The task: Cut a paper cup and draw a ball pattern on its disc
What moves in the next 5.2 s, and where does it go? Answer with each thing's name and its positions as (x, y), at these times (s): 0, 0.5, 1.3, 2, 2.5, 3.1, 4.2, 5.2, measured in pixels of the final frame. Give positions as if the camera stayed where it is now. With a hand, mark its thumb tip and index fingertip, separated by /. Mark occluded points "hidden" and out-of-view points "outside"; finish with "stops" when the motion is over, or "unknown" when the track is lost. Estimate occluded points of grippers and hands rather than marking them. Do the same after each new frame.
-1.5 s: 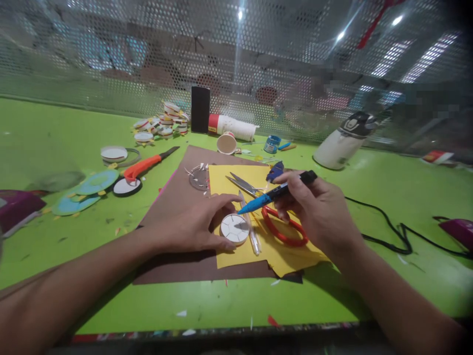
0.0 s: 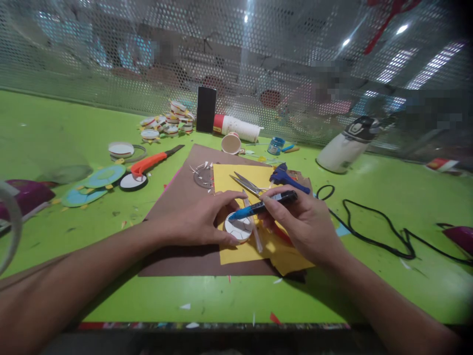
right hand: (265, 200)/(263, 202) (262, 202)/(261, 202) (267, 198)/(267, 200) (263, 199)/(263, 202) (263, 199)/(270, 212) (271, 195)/(273, 206) (265, 201)/(267, 205) (271, 199)/(273, 206)

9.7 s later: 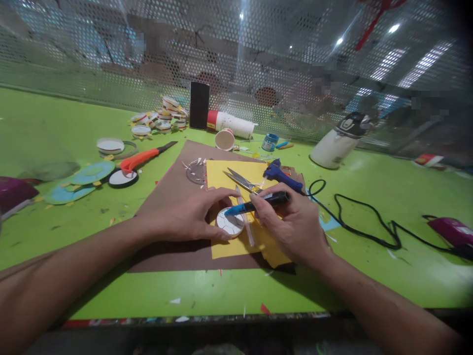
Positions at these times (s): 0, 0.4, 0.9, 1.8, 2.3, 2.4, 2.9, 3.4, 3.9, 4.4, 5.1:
blue and black marker pen: (256, 204) (263, 201) (260, 202) (259, 206) (267, 202) (262, 204) (259, 206) (259, 207) (258, 204) (267, 202) (260, 205)
right hand: (253, 198)/(259, 204) (264, 191)/(267, 200) (258, 195)/(262, 201) (254, 198)/(264, 207) (266, 192)/(270, 202) (262, 194)/(267, 204) (257, 198)/(262, 205) (254, 197)/(262, 208) (255, 193)/(265, 211) (266, 188)/(271, 202) (256, 196)/(264, 207)

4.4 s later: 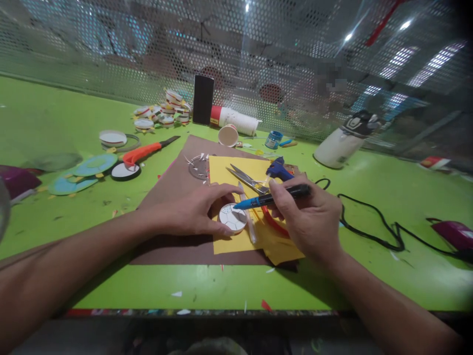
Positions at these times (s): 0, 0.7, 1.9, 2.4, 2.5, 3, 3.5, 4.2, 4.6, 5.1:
blue and black marker pen: (271, 198) (264, 202) (296, 180) (302, 174) (299, 181) (266, 197) (266, 198) (262, 199) (262, 199) (265, 197)
right hand: (271, 184)/(274, 199) (260, 193)/(267, 204) (304, 165)/(298, 168) (298, 166)/(302, 170) (293, 170)/(297, 177) (256, 197)/(256, 197) (254, 201)/(255, 198) (251, 200)/(252, 198) (252, 200)/(252, 199) (254, 197)/(256, 198)

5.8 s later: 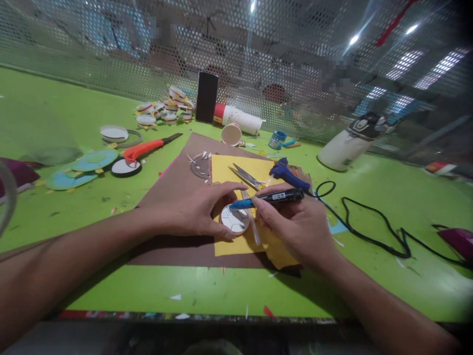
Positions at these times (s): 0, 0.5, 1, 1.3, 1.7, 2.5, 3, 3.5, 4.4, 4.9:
blue and black marker pen: (266, 199) (264, 202) (272, 203) (270, 203) (268, 203) (264, 201) (276, 200) (268, 203) (274, 199) (269, 200)

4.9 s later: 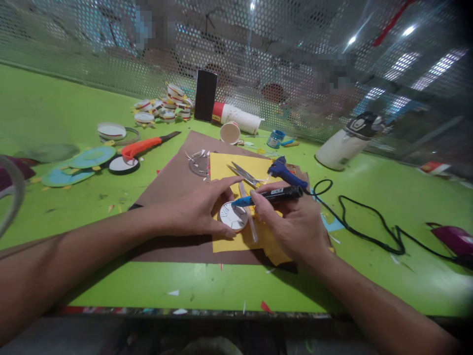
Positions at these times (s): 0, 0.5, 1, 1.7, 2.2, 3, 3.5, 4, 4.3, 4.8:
blue and black marker pen: (267, 197) (264, 201) (277, 197) (269, 198) (265, 198) (264, 201) (275, 198) (267, 200) stops
right hand: (254, 194)/(254, 200) (252, 196)/(254, 201) (262, 191)/(265, 200) (254, 195)/(254, 198) (251, 196)/(252, 199) (245, 198)/(256, 203) (256, 191)/(262, 200) (248, 196)/(252, 199) (249, 196)/(252, 200) (247, 204)/(250, 201)

